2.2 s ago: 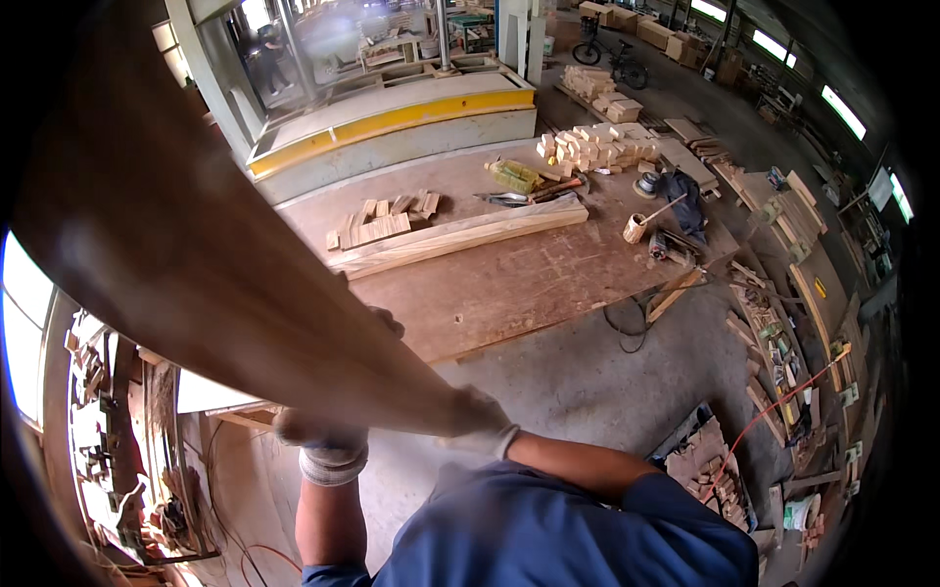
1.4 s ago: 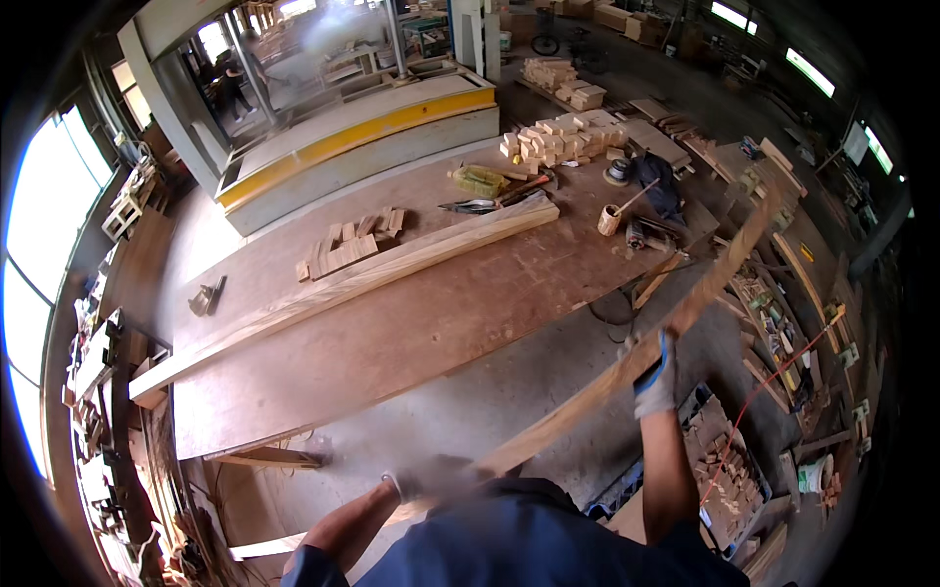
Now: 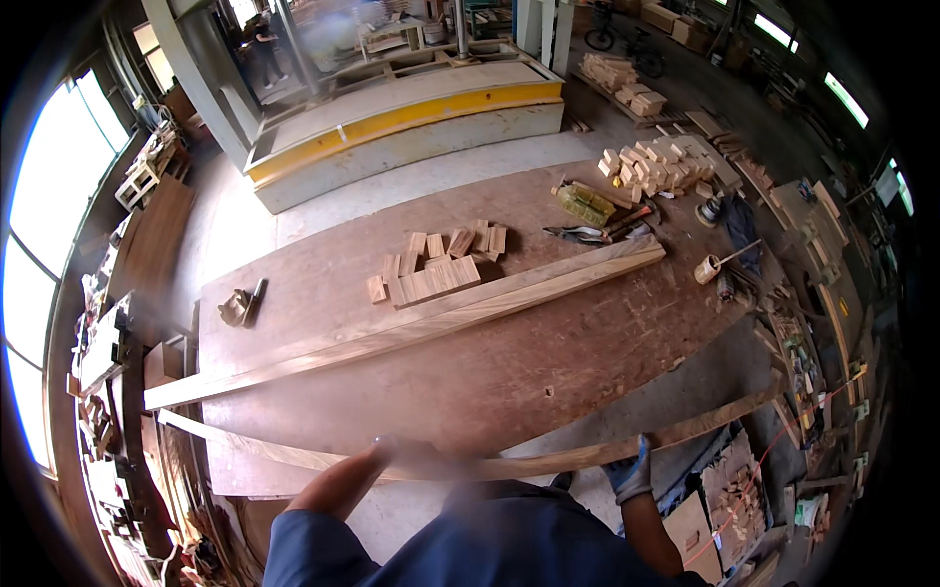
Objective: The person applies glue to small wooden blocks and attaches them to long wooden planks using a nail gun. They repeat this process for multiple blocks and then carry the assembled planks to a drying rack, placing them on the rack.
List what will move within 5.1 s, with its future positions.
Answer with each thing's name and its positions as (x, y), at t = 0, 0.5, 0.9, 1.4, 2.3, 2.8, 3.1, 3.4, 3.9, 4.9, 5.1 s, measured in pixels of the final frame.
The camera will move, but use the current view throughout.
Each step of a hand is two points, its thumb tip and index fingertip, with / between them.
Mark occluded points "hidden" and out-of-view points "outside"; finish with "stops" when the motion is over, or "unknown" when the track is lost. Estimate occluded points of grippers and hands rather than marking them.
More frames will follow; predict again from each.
long wooden plank: (485, 471) (468, 461) (412, 455) (508, 432) (478, 419) (494, 421) (553, 419) (509, 420) (500, 428) (554, 403) (551, 399)
long wooden plank: (485, 464) (469, 451) (409, 445) (507, 418) (487, 405) (513, 406) (517, 404) (487, 407) (490, 418) (541, 398) (539, 393)
left hand: (454, 466)/(440, 464) (450, 462)/(445, 444) (459, 471)/(458, 431) (446, 456)/(446, 417) (355, 455)/(352, 410) (517, 464)/(504, 422) (584, 441)/(574, 405) (582, 373)/(567, 345) (476, 291)/(457, 274) (459, 286)/(453, 271) (462, 278)/(453, 264)
right hand: (646, 436)/(625, 433) (631, 427)/(610, 427) (611, 408)/(602, 419) (580, 407)/(577, 414) (530, 446)/(524, 445) (670, 402)/(664, 406) (687, 367)/(686, 376) (682, 360)/(676, 364) (685, 363)/(677, 374) stops

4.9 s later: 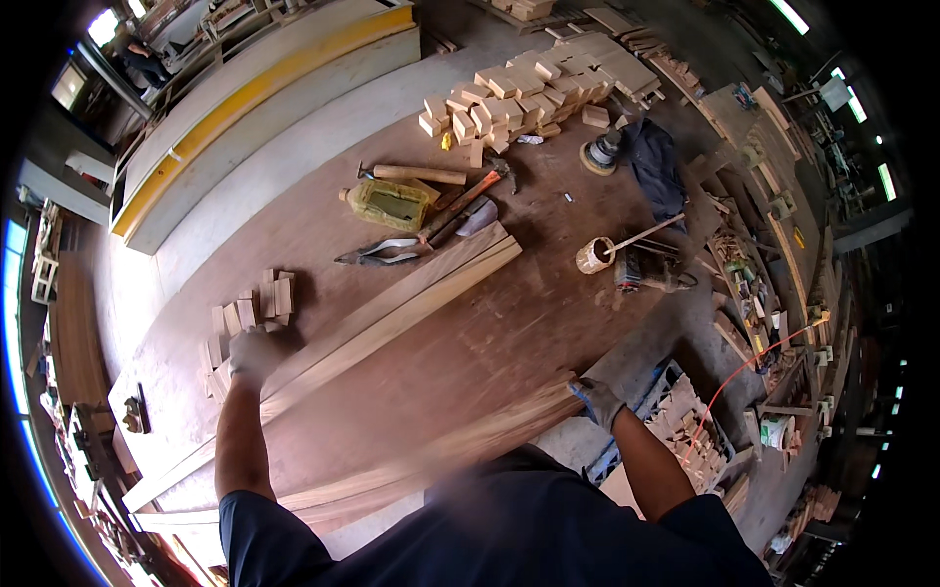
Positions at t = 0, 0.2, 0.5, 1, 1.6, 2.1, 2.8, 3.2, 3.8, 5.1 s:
long wooden plank: (382, 489) (377, 486) (395, 480) (428, 484) (431, 473) stops
long wooden plank: (376, 474) (372, 471) (388, 464) (415, 467) (422, 458) stops
small wooden block: (267, 340) (268, 338) (329, 323) (557, 343) (592, 341) (586, 348) (589, 309) (585, 300) (589, 294) (601, 284)
small wooden block: hidden hidden (344, 318) (581, 342) (622, 329) (599, 313) (600, 303) hidden hidden hidden
wooden glue stick: (645, 233) (645, 233) (645, 233) (645, 233) (645, 233) (645, 233) (638, 229) (646, 224) (649, 223) (677, 232)
left hand: (271, 356)/(263, 336) (270, 347)/(259, 331) (356, 337)/(324, 300) (571, 359)/(543, 326) (599, 340)/(573, 334) (574, 351)/(574, 327) (570, 312)/(580, 298) (567, 304)/(575, 291) (582, 299)/(583, 285) (588, 291)/(591, 273)
right hand: (570, 381)/(567, 385) (569, 382)/(565, 385) (565, 382)/(561, 385) (575, 376)/(575, 388) (605, 343)/(596, 332) (592, 312)/(585, 312) (605, 238)/(600, 240) (615, 231)/(611, 235) (623, 221)/(619, 227) (650, 228)/(639, 232)

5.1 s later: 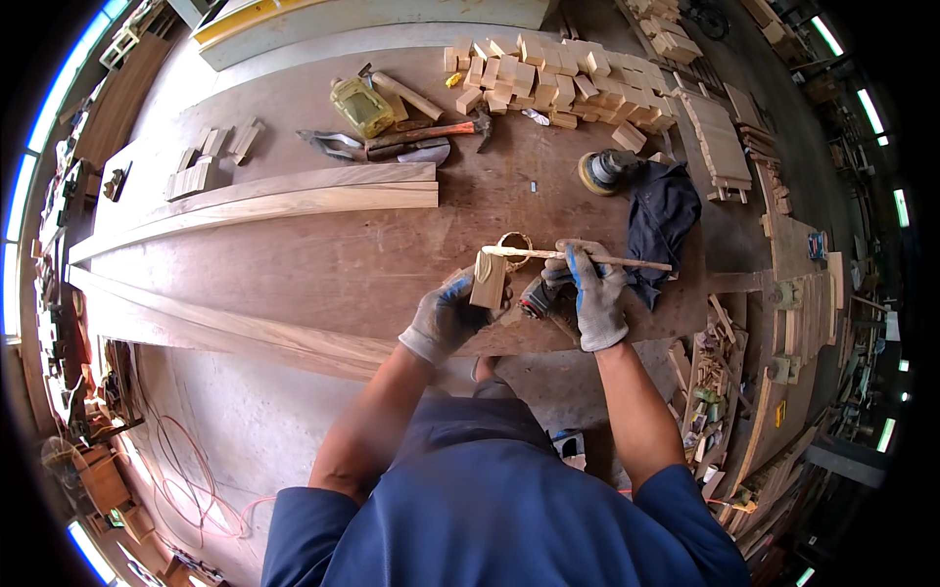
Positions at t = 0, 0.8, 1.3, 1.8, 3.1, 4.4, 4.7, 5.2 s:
small wooden block: (489, 279) (485, 279) (478, 281) (470, 271) (474, 266) (462, 266) (388, 317) (334, 357)
wooden glue stick: (579, 257) (583, 267) (590, 272) (567, 329) (537, 322) (598, 266) (557, 234) (564, 226)
left hand: (467, 275)/(493, 264) (480, 291)/(491, 267) (477, 294)/(488, 269) (455, 269)/(477, 257) (463, 275)/(479, 258) (435, 266)/(466, 255) (368, 324)/(389, 299) (319, 365)/(334, 338)
right hand: (572, 248)/(559, 247) (572, 257)/(562, 253) (580, 262)/(568, 259) (555, 321)/(548, 317) (535, 328)/(520, 317) (584, 257)/(580, 250) (532, 235)/(531, 238) (468, 351)/(473, 341)

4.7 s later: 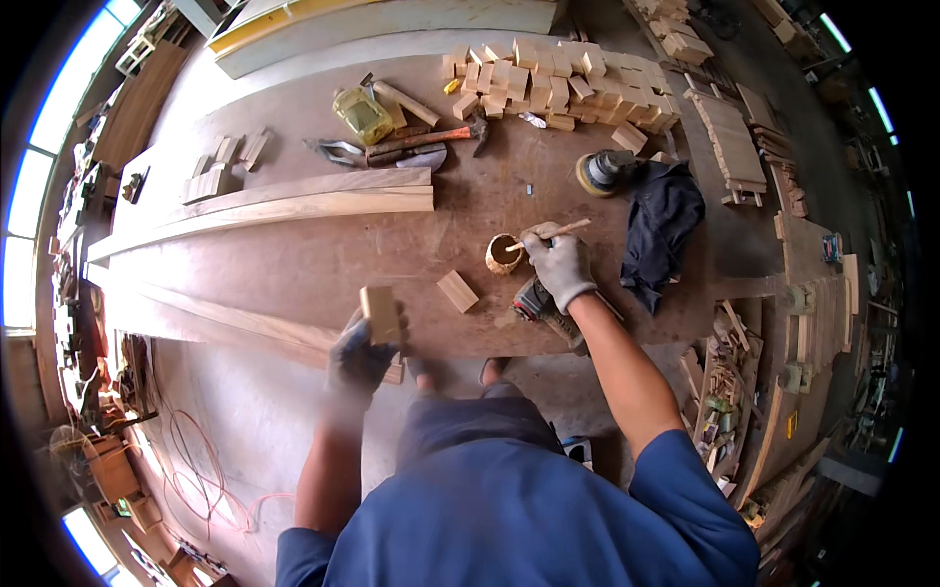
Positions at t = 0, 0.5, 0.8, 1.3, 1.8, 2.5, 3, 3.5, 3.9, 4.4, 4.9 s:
long wooden plank: (242, 333) (242, 333) (242, 333) (242, 333) (242, 333) (242, 333) (246, 331) (232, 323) (222, 319) (244, 327) (247, 327)
long wooden plank: (247, 318) (247, 318) (243, 322) (250, 321) (254, 312) (255, 290) stops
small wooden block: (380, 314) (331, 351) (326, 382) (358, 397) (367, 399) (367, 379) (396, 365) (407, 345) (404, 349) (396, 355) (396, 355)
left hand: (360, 320)/(384, 298) (316, 358)/(332, 333) (311, 389)/(328, 365) (348, 406)/(360, 382) (356, 409)/(368, 385) (372, 398)/(360, 361) (374, 373)/(393, 352) (392, 366)/(403, 339) (384, 365)/(395, 338) (372, 361)/(391, 337) (376, 361)/(395, 340)
right hand: (526, 237)/(526, 240) (464, 351)/(469, 341) (423, 354)/(430, 351) (411, 342)/(418, 340) (413, 335)/(415, 324) (410, 320)/(414, 296) (409, 378)/(409, 351) (415, 369)/(409, 338) (412, 363)/(410, 340) (431, 374)/(427, 347) (437, 370)/(431, 347)

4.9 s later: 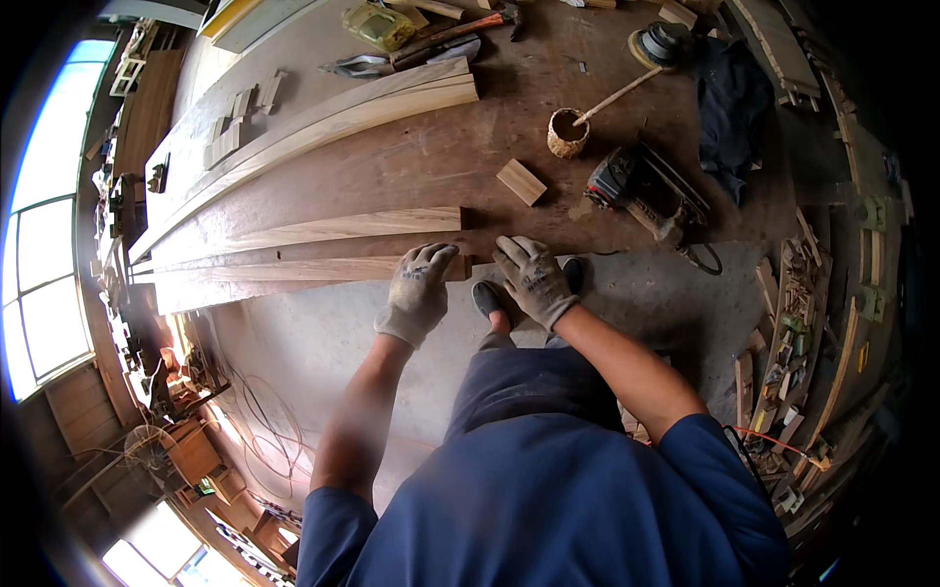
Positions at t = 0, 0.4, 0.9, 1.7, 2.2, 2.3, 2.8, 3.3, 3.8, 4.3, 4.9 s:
pneumatic nail gun: (637, 189) (637, 189) (637, 189) (600, 243) (533, 279) (532, 279) (527, 277) (526, 276) (526, 276) (542, 276) (505, 220)
left hand: (435, 277)/(455, 250) (439, 279)/(455, 248) (453, 280)/(461, 249) (452, 274)/(460, 252) (452, 276)/(459, 253) (452, 277)/(460, 254) (451, 276)/(460, 254) (453, 277)/(461, 252) (452, 277)/(461, 252) (453, 277)/(461, 252) (483, 262)/(480, 250)
right hand: (507, 280)/(497, 254) (507, 280)/(497, 253) (600, 225)/(612, 186) (604, 267)/(602, 244) (525, 297)/(531, 283) (525, 296)/(529, 282) (523, 294)/(528, 280) (523, 293)/(527, 278) (521, 295)/(525, 279) (539, 301)/(543, 288) (509, 250)/(510, 224)

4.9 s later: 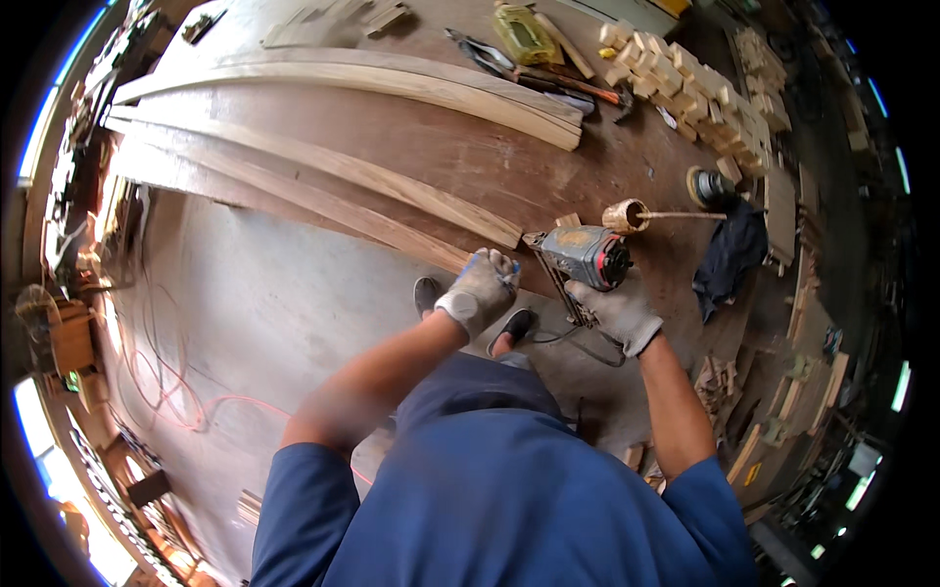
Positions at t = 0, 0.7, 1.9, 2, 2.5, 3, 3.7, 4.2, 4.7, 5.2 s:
long wooden plank: (301, 195) (309, 195) (319, 197) (319, 197) (318, 197) (293, 188) (290, 187) (291, 190) (266, 190) (252, 178)
small wooden block: (487, 274) (489, 269) (493, 272) (492, 272) (491, 272) (491, 271) (491, 271) (487, 275) (437, 277) (434, 274)
small wooden block: (568, 222) (568, 222) (568, 222) (568, 222) (568, 222) (568, 222) (568, 222) (568, 222) (568, 222) (557, 253)
pneumatic nail gun: (585, 261) (502, 204) (456, 219) (457, 219) (457, 221) (520, 205) (668, 277) (647, 276) (653, 286) (653, 286)
left hand: (507, 282)/(505, 270) (521, 293)/(521, 281) (528, 277)/(532, 253) (529, 276)/(532, 251) (527, 283)/(532, 258) (504, 279)/(504, 273) (472, 270)/(477, 260) (465, 276)/(472, 264) (416, 273)/(429, 262) (469, 242)/(483, 210)
right hand: (572, 285)/(575, 265) (509, 238)/(512, 222) (471, 240)/(497, 238) (472, 239)/(497, 237) (472, 238)/(497, 233) (524, 246)/(541, 234) (662, 295)/(678, 290) (636, 296)/(657, 275) (559, 260)/(582, 245) (557, 263)/(574, 258)

